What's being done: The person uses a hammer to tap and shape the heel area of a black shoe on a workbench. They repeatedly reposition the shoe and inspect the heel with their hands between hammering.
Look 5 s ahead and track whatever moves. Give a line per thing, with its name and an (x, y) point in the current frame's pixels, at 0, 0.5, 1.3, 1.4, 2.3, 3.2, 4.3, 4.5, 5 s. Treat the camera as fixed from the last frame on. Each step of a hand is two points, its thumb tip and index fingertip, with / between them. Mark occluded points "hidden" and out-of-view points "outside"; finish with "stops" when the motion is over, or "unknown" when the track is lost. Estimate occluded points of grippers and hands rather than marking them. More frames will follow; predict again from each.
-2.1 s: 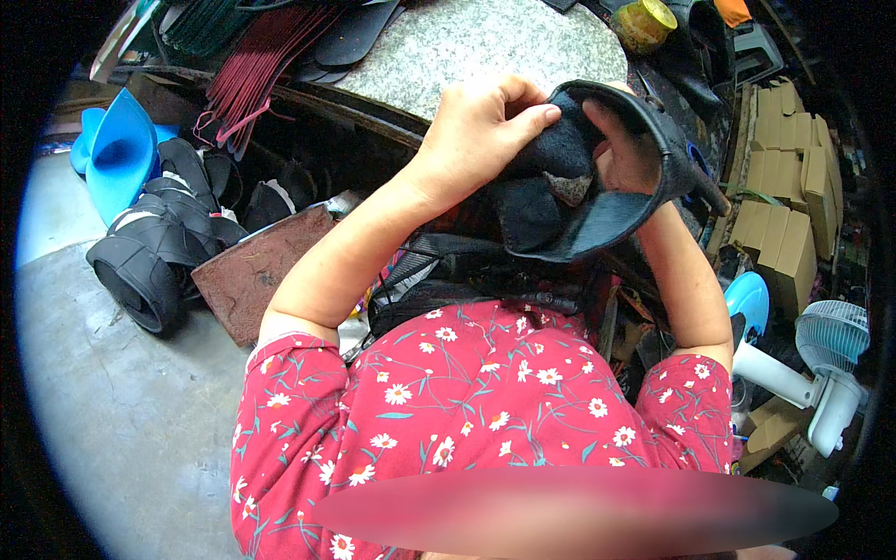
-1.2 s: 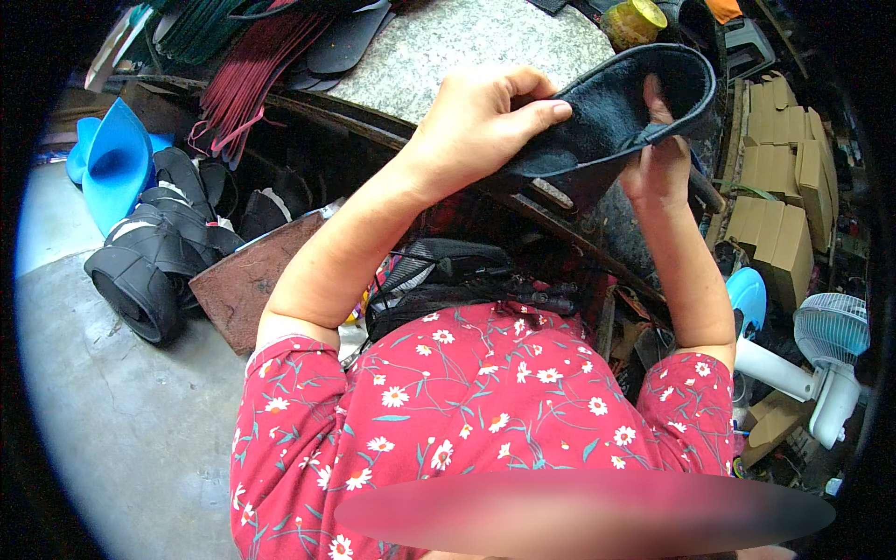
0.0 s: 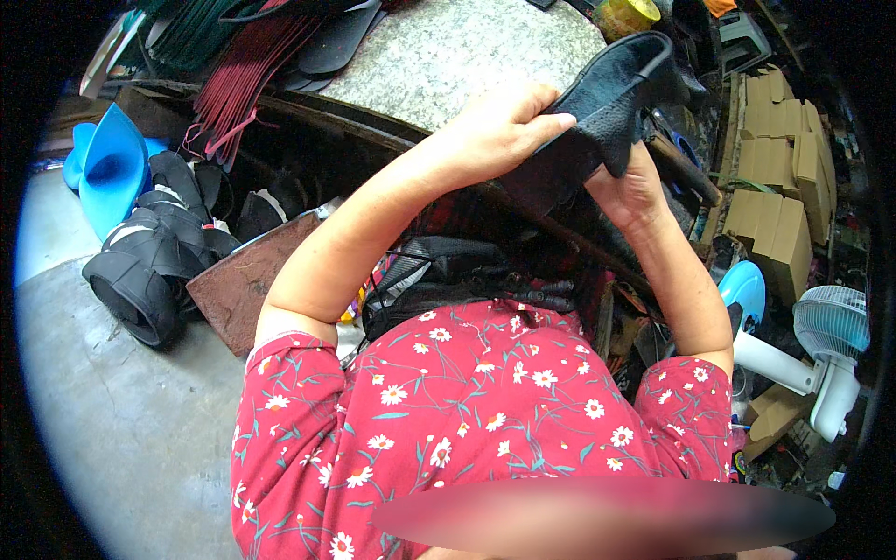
black leather shoe upper: (599, 123) (597, 120) (619, 117) (612, 113) (609, 116) (557, 143) (569, 150) (555, 120) (633, 86)
left hand: (564, 121)/(563, 114) (548, 95)/(548, 103) (549, 122)/(546, 115) (552, 120)/(548, 120) (561, 84)/(561, 96) (523, 122)/(509, 106) (531, 111)/(525, 129) (519, 76)/(521, 94) (552, 61)/(564, 82)
right hand: (608, 124)/(582, 104) (605, 127)/(578, 106) (601, 136)/(577, 114) (594, 136)/(585, 109) (584, 92)/(579, 74) (555, 101)/(554, 91) (566, 102)/(560, 81) (581, 116)/(572, 94) (608, 88)/(565, 75)

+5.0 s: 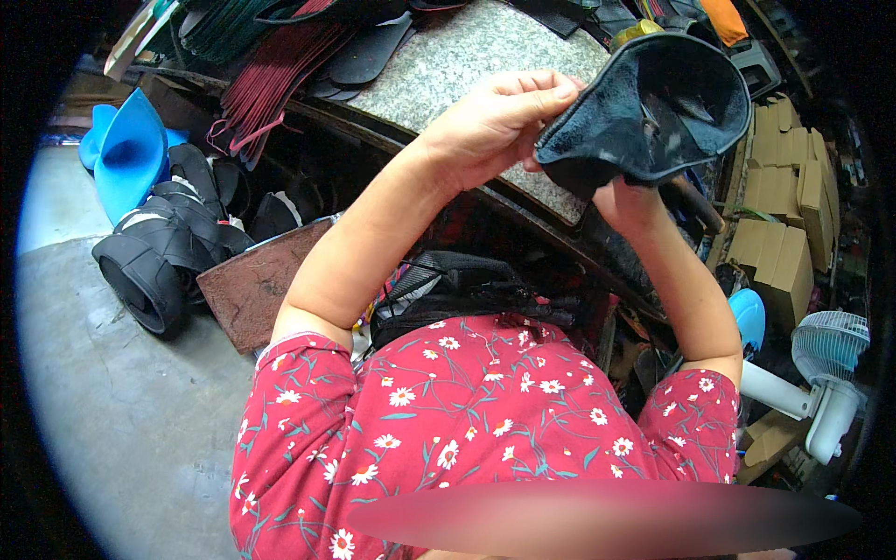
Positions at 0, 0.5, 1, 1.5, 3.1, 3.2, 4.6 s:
black leather shoe upper: (644, 115) (581, 109) (653, 125) (673, 133) (562, 182) (563, 182) (592, 162)
left hand: (571, 88)/(580, 108) (561, 86)/(555, 82) (621, 101)/(629, 87) (603, 38)/(602, 41) (520, 133)/(514, 111) (522, 136)/(516, 112) (576, 121)/(562, 127)
right hand: (620, 116)/(582, 101) (606, 132)/(564, 93) (572, 137)/(574, 102) (613, 95)/(587, 69) (559, 124)/(559, 113) (559, 125)/(558, 115) (634, 139)/(612, 111)

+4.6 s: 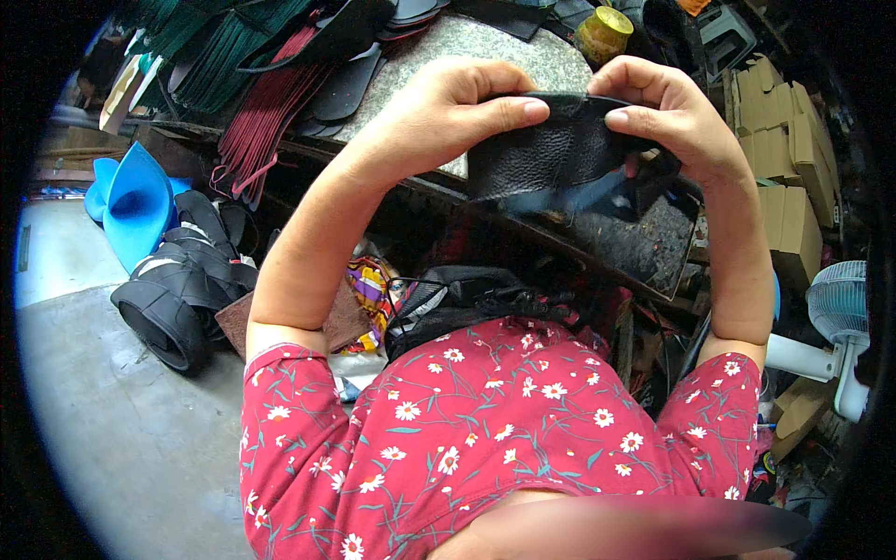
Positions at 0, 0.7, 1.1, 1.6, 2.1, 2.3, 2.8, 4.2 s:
black leather shoe upper: (567, 154) (561, 174) (555, 246) (509, 194) (515, 203) (516, 204) (531, 217) (552, 197)
left hand: (542, 117)/(533, 126) (547, 131)/(546, 104) (536, 165)/(523, 152) (526, 120)/(515, 114) (531, 146)/(522, 143) (531, 138)/(527, 132) (530, 167)/(530, 152) (532, 168)/(541, 159)
right hand: (603, 124)/(578, 101) (562, 122)/(555, 132) (552, 178)/(553, 180) (544, 187)/(533, 155) (543, 180)/(539, 151) (548, 176)/(546, 155) (575, 209)/(561, 203) (575, 195)/(564, 158)

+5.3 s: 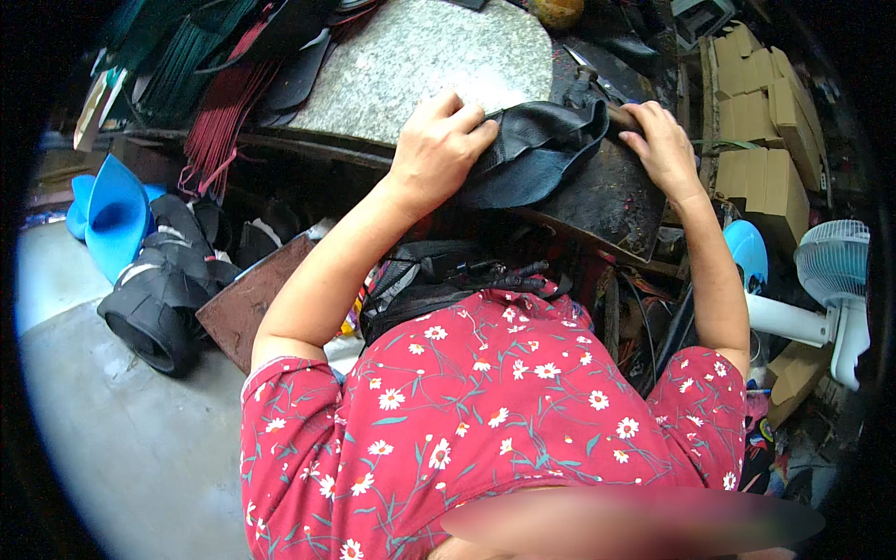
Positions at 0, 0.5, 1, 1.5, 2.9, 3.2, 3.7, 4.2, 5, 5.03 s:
black leather shoe upper: (535, 151) (533, 148) (525, 150) (514, 158) (481, 149) (447, 158) (465, 157) (461, 162) (497, 148) (503, 139)
wooden-handled hammer: (616, 115) (651, 58) (589, 83) (548, 114) (525, 51) stops
left hand: (481, 144)/(493, 128) (480, 144)/(490, 131) (481, 142)/(479, 133) (485, 136)/(480, 128) (444, 111)/(418, 128) (489, 111)/(473, 104) (491, 106)/(476, 99) (489, 118)/(454, 117) (426, 87)/(431, 108) (439, 85)/(439, 98)
right hand: (626, 131)/(629, 107) (661, 69)/(659, 37) (596, 116)/(600, 73) (565, 129)/(557, 95) (559, 88)/(526, 84) (511, 108)/(509, 94) (527, 94)/(525, 101) (518, 107)/(517, 92) (623, 54)/(596, 80) (598, 51)/(581, 73)

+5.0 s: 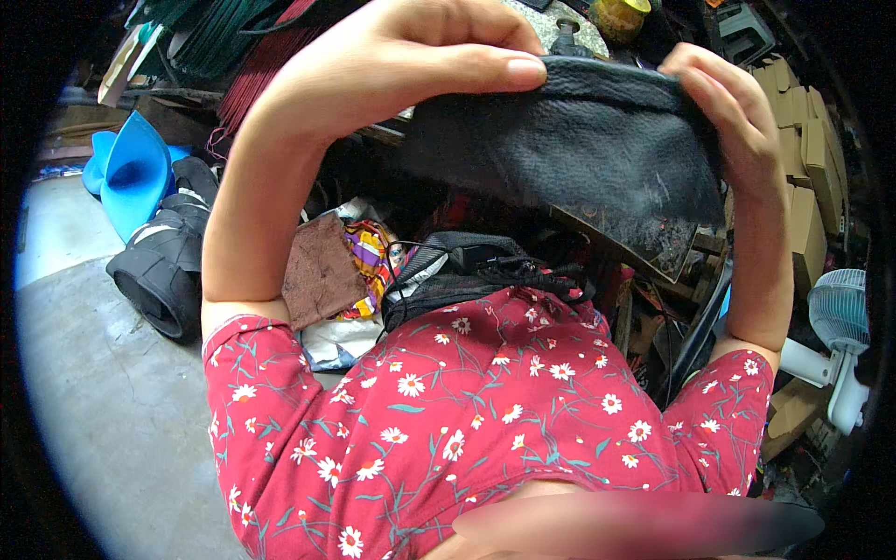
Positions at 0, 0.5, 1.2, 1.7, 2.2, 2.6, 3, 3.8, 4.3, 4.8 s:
black leather shoe upper: (574, 137) (564, 143) (574, 138) (564, 120) (532, 6) (503, 23) (519, 44) (512, 41) (526, 17) (509, 30)
wooden-handled hammer: (567, 42) (567, 42) (567, 42) (567, 42) (567, 42) (643, 58) (648, 25) (572, 85) (582, 82) (604, 39)
left hand: (526, 73)/(515, 87) (576, 96)/(554, 105) (569, 98)/(567, 102) (552, 62)/(553, 79) (543, 42)/outside outside (505, 8)/outside outside outside outside
right hand: (670, 71)/(648, 87) (609, 100)/(611, 109) (596, 90)/(583, 106) (588, 101)/(585, 93) (579, 6)/outside (655, 90)/(662, 68) (638, 80)/(644, 36) (598, 122)/(594, 80) (607, 115)/(607, 77) (626, 81)/(628, 41)

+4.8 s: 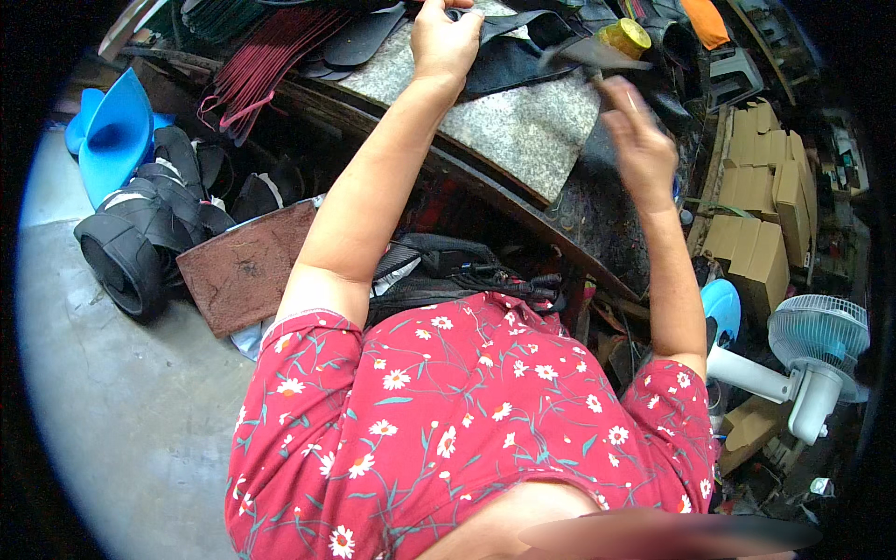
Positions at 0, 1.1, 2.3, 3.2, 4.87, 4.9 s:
black leather shoe upper: (511, 50) (512, 49) (490, 56) (472, 80) (479, 71) (479, 71)
wooden-handled hammer: (602, 73) (557, 99) (597, 64) (595, 73) (591, 66) (604, 67)
left hand: (479, 13)/(467, 8) (455, 28)/(453, 16) (466, 67)/(443, 39) (446, 119)/(414, 114) (447, 114)/(423, 99) (447, 114)/(423, 100)
right hand: (611, 111)/(619, 76) (576, 118)/(576, 86) (593, 106)/(601, 71) (607, 107)/(610, 74) (595, 114)/(598, 75) (612, 109)/(615, 70)

